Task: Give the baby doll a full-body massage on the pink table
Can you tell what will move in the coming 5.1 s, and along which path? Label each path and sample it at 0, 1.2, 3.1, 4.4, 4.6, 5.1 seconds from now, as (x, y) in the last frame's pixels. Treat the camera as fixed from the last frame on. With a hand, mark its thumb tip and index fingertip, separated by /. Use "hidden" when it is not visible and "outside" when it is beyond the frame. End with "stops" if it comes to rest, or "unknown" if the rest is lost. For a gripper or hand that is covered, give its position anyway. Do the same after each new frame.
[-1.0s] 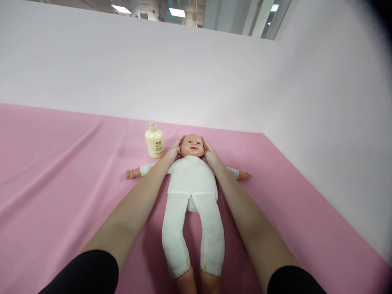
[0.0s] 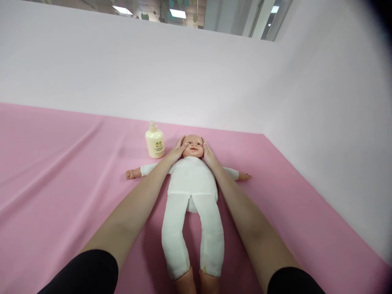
left hand: (188, 143)/(186, 136) (191, 148)/(190, 135) (189, 141)/(189, 132) (151, 122)/(158, 122) (151, 122)/(157, 123) (152, 119)/(156, 124)

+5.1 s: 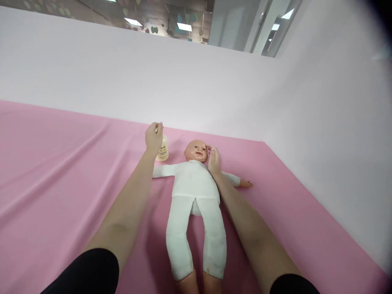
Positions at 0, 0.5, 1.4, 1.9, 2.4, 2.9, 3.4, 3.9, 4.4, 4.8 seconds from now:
left hand: (160, 124)/(163, 129) (157, 123)/(161, 128) (160, 124)/(164, 130) (163, 126)/(163, 132) (195, 131)/(195, 128) (201, 170)/(207, 162) (195, 173)/(196, 164) (195, 177)/(191, 164) (204, 188)/(210, 179) (198, 189)/(204, 188)
right hand: (214, 149)/(207, 147) (214, 149)/(207, 147) (213, 149)/(207, 147) (208, 153)/(202, 150) (199, 168)/(198, 150) (187, 179)/(187, 161) (193, 177)/(190, 169) (199, 188)/(208, 177) (183, 186)/(177, 179) (193, 173)/(188, 168)

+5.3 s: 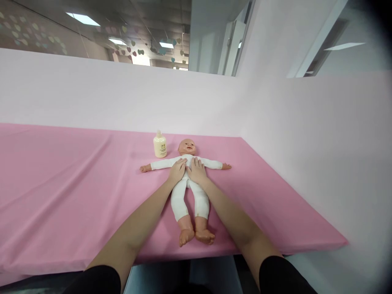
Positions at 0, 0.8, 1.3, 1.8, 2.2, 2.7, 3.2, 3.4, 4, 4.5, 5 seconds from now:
left hand: (184, 163)/(188, 160) (177, 163)/(177, 159) (168, 161)/(166, 160) (192, 174)/(196, 175) (191, 169)/(195, 166) (187, 166)/(189, 160) (187, 166)/(189, 160) (188, 167)/(190, 160) (189, 171)/(191, 163) (202, 212)/(212, 199) (191, 171)/(193, 164)
right hand: (186, 167)/(193, 159) (200, 162)/(201, 159) (207, 161)/(209, 161) (186, 165)/(180, 163) (191, 162)/(191, 157) (183, 182)/(188, 168) (186, 195)/(178, 191) (191, 180)/(186, 171) (192, 164)/(190, 157) (192, 164)/(192, 157) (192, 168)/(191, 159)

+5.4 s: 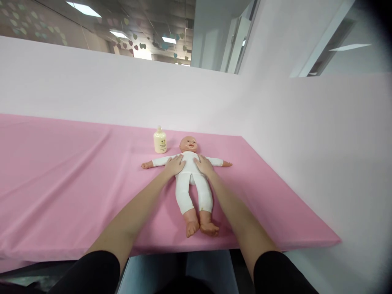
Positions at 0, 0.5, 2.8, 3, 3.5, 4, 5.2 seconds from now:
left hand: (184, 161)/(184, 156) (167, 158)/(166, 157) (168, 151)/(156, 146) (176, 155)/(173, 145) (174, 153)/(170, 146) (160, 148)/(154, 144) (158, 149)/(153, 146)
right hand: (195, 158)/(197, 155) (212, 159)/(212, 160) (212, 155)/(222, 147) (206, 157)/(209, 147) (210, 155)/(217, 146) (221, 152)/(229, 146) unknown

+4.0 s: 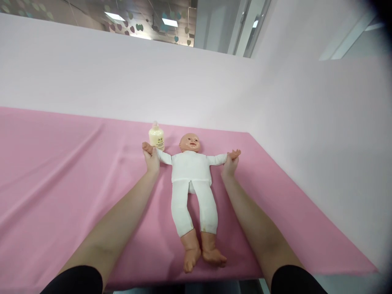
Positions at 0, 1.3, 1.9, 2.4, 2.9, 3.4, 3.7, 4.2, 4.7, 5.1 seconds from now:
left hand: (155, 148)/(148, 143) (154, 150)/(148, 145) (176, 154)/(175, 144) (151, 151)/(146, 150) (182, 160)/(185, 152) (152, 149)/(148, 144) (150, 150)/(145, 147) (183, 161)/(187, 153) (149, 151)/(147, 149) (168, 149)/(164, 140)

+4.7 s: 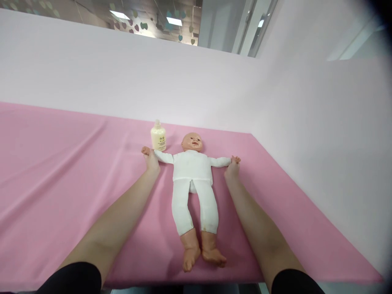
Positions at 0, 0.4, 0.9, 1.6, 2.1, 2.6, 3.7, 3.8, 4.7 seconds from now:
left hand: (151, 149)/(149, 147) (170, 148)/(166, 139) (179, 153)/(178, 144) (168, 148)/(166, 141) (175, 151)/(174, 143) (153, 147)/(154, 145) (150, 148)/(152, 147) (158, 146)/(157, 143) (153, 147)/(154, 146)
right hand: (234, 157)/(235, 153) (219, 154)/(223, 144) (210, 157)/(212, 146) (219, 154)/(221, 145) (215, 155)/(218, 145) (231, 155)/(234, 149) (233, 155)/(234, 150) (227, 153)/(231, 147) (232, 155)/(234, 151)

